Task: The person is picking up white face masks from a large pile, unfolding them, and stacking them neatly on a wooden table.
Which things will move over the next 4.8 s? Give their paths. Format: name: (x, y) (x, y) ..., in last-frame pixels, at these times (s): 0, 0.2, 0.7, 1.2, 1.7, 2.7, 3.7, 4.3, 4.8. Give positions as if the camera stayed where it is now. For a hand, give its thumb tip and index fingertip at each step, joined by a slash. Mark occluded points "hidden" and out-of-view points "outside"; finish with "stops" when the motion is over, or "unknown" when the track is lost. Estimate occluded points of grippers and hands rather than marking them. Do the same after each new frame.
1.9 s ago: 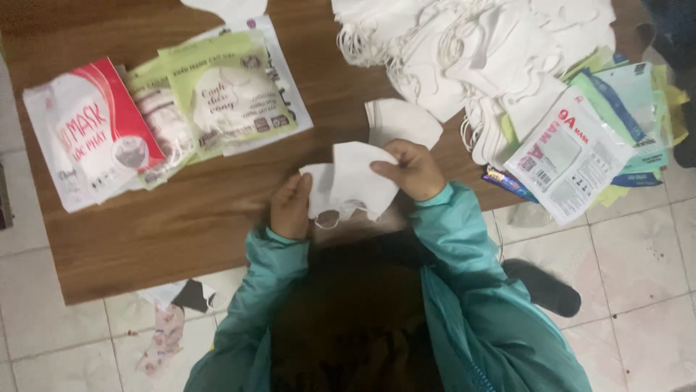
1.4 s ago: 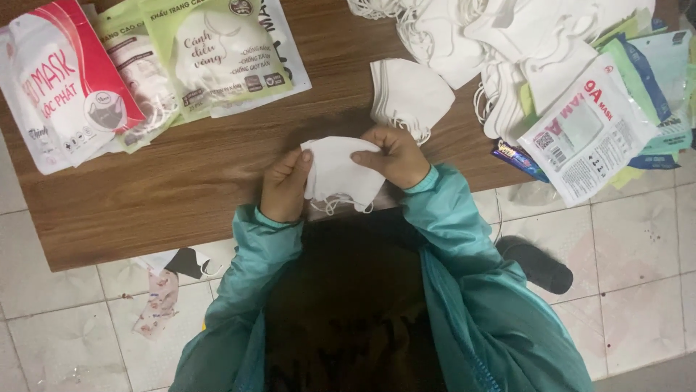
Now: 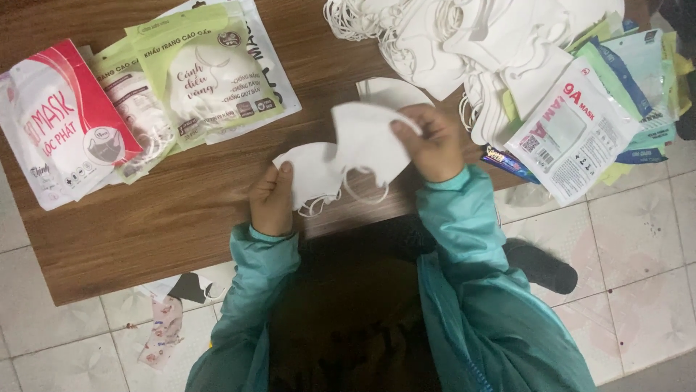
stack of white face masks: (310, 173) (311, 174) (327, 173) stops
white face mask: (371, 139) (343, 164) (330, 171) (326, 172) (322, 172) hidden hidden hidden hidden
white face mask: hidden (398, 106) (398, 106) (398, 106) (394, 106) (330, 168) (325, 173) stops
left hand: (286, 164)/(293, 155) (291, 161)/(301, 153) (295, 165)/(308, 156) (299, 164)/(304, 153) (293, 165)/(296, 152) (291, 159)/(297, 146) (295, 166)/(299, 151) stops
right hand: (387, 127)/(392, 117) (360, 146)/(362, 140) (346, 152)/(347, 147) (350, 147)/(353, 136) (398, 122)/(425, 84) (342, 158)/(349, 147) (392, 117)/(422, 78) (391, 117)/(418, 86) (401, 109)/(410, 97)

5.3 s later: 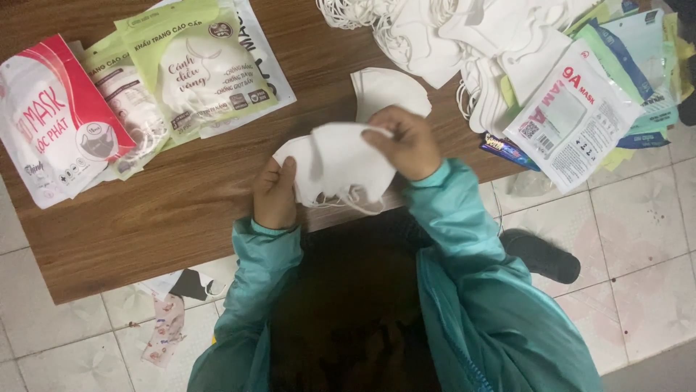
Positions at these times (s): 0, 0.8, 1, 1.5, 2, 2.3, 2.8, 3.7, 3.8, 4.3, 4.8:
stack of white face masks: (310, 171) (322, 172) (319, 174) (321, 173) (320, 172) (322, 176) (325, 176) (319, 175) (320, 173) stops
white face mask: (352, 160) (324, 173) (322, 175) (323, 174) hidden hidden hidden hidden hidden hidden hidden
white face mask: (391, 94) (391, 94) (391, 94) (389, 104) (331, 170) (327, 175) (329, 176) hidden hidden hidden hidden
white face mask: hidden hidden hidden hidden (391, 98) (391, 98) (391, 98) (344, 150) (335, 157) (326, 169) (327, 170)
left hand: (288, 158)/(293, 147) (293, 162)/(297, 149) (286, 165)/(262, 138) (297, 169)/(296, 150) (294, 161)/(295, 149) (294, 161)/(296, 151) (294, 161)/(296, 153) (287, 156)/(293, 146) stops
right hand: (366, 134)/(369, 122) (386, 102)/(400, 81) (391, 119)/(416, 82) (408, 99)/(413, 92) (348, 151)/(350, 144) (353, 144)/(353, 133) (396, 119)/(420, 85) (357, 154)/(362, 127) (348, 160)/(353, 135) (347, 152)/(358, 136) (393, 115)/(419, 78)

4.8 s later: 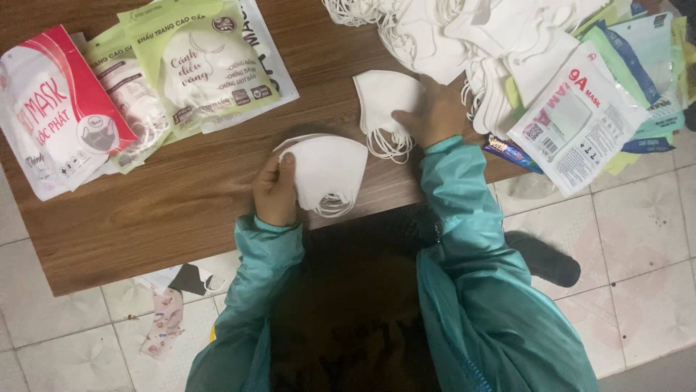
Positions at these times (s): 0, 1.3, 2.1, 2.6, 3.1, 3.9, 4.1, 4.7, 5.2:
stack of white face masks: (325, 170) (331, 172) (329, 167) (328, 165) (342, 149) (323, 152) (329, 159) (337, 161) (337, 162)
small stack of white face masks: (387, 106) (387, 106) (383, 111) (422, 75) (429, 70) stops
white face mask: (389, 103) (336, 167) (329, 165) (328, 163) (343, 147) (320, 149) hidden hidden hidden
white face mask: hidden (392, 99) (385, 110) (423, 74) (429, 72) (378, 135) (355, 155) (346, 163) (340, 163)
left hand: (288, 155)/(293, 147) (306, 158)/(308, 152) (302, 152)/(302, 142) (301, 152)/(301, 141) (316, 131)/(316, 121) (293, 145)/(298, 131) (294, 149)/(301, 134) (309, 156)/(311, 138) (298, 152)/(303, 139)
right hand: (396, 115)/(423, 78) (366, 139)/(366, 136) (383, 117)/(403, 82) (433, 81)/(448, 61) (448, 66)/(455, 55) (398, 108)/(400, 96) (370, 130)/(366, 123) (358, 139)/(355, 137) (436, 87)/(466, 47)

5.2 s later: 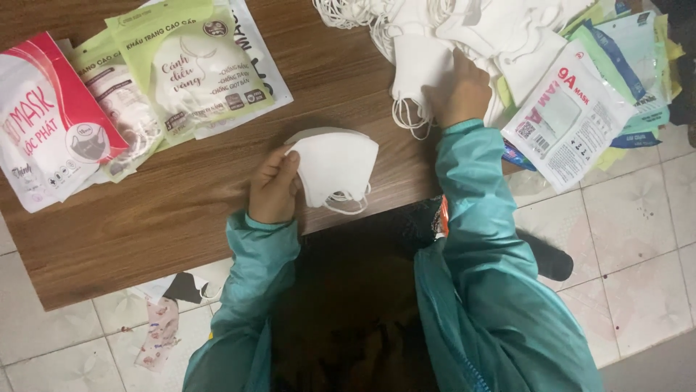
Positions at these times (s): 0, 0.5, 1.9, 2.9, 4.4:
white face mask: (422, 70) (422, 69) (331, 166) (335, 166) hidden
white face mask: hidden hidden (426, 75) (423, 71) (335, 166)
right hand: (427, 89)/(457, 49) (427, 89)/(456, 46) (352, 157)/(353, 151) (434, 89)/(453, 59) (425, 78)/(433, 66)

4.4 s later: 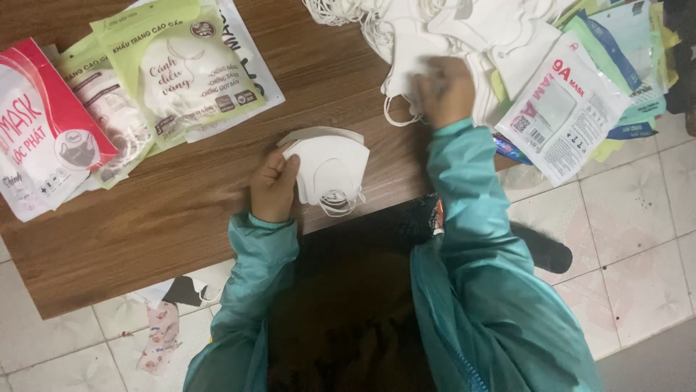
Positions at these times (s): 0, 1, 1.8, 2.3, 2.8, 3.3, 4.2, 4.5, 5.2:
stack of white face masks: (327, 167) (330, 168) (330, 166) (333, 166) (330, 168) (324, 170) (336, 166) (335, 166) (335, 179)
white face mask: (414, 64) (383, 107) (331, 165) (332, 166) (331, 167) hidden hidden hidden hidden
white face mask: hidden hidden (418, 66) (418, 66) (409, 77) (373, 140) (337, 167) (335, 167) hidden
white face mask: hidden hidden hidden hidden hidden (411, 69) (411, 69) (406, 80) (346, 161)
left hand: (296, 157)/(297, 142) (299, 154)/(299, 143) (304, 155)/(304, 146) (302, 159)/(300, 144) (304, 157)/(300, 145) (303, 156)/(301, 146) (306, 161)/(290, 135) (304, 161)/(300, 140) (300, 156)/(308, 155)
right hand: (419, 74)/(427, 62) (403, 96)/(408, 85) (341, 151)/(341, 145) (430, 75)/(441, 51) (436, 63)/(440, 60) (388, 114)/(388, 105) (412, 88)/(433, 63) (416, 89)/(430, 81) (350, 143)/(350, 134)

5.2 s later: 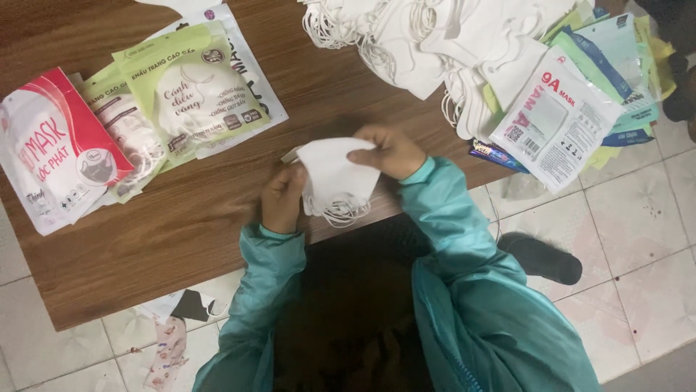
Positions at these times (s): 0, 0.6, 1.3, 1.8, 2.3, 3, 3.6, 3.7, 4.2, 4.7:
stack of white face masks: (333, 189) (335, 181) (386, 106) (410, 85) stops
white face mask: (338, 169) (280, 159) (281, 171) (317, 173) (331, 166) (306, 164) (314, 168) (319, 166) (325, 165) (325, 166)
white face mask: hidden hidden hidden (415, 79) (416, 72) (349, 159) (331, 172) stops
white face mask: hidden hidden hidden hidden hidden (414, 84) (414, 84) (414, 84) (414, 84) (395, 98)
left hand: (301, 169)/(309, 168) (259, 166)/(267, 177) (260, 171)/(263, 188) (291, 171)/(294, 171) (305, 164)/(309, 160) (297, 160)/(303, 152) (301, 162)/(311, 155) stops
right hand: (348, 156)/(348, 148) (331, 158)/(344, 126) (398, 110)/(416, 71) (427, 83)/(439, 54) (428, 85)/(436, 62) (359, 137)/(362, 132) (332, 150)/(337, 140) (348, 131)/(351, 122) (414, 100)/(438, 64) (419, 92)/(418, 93)

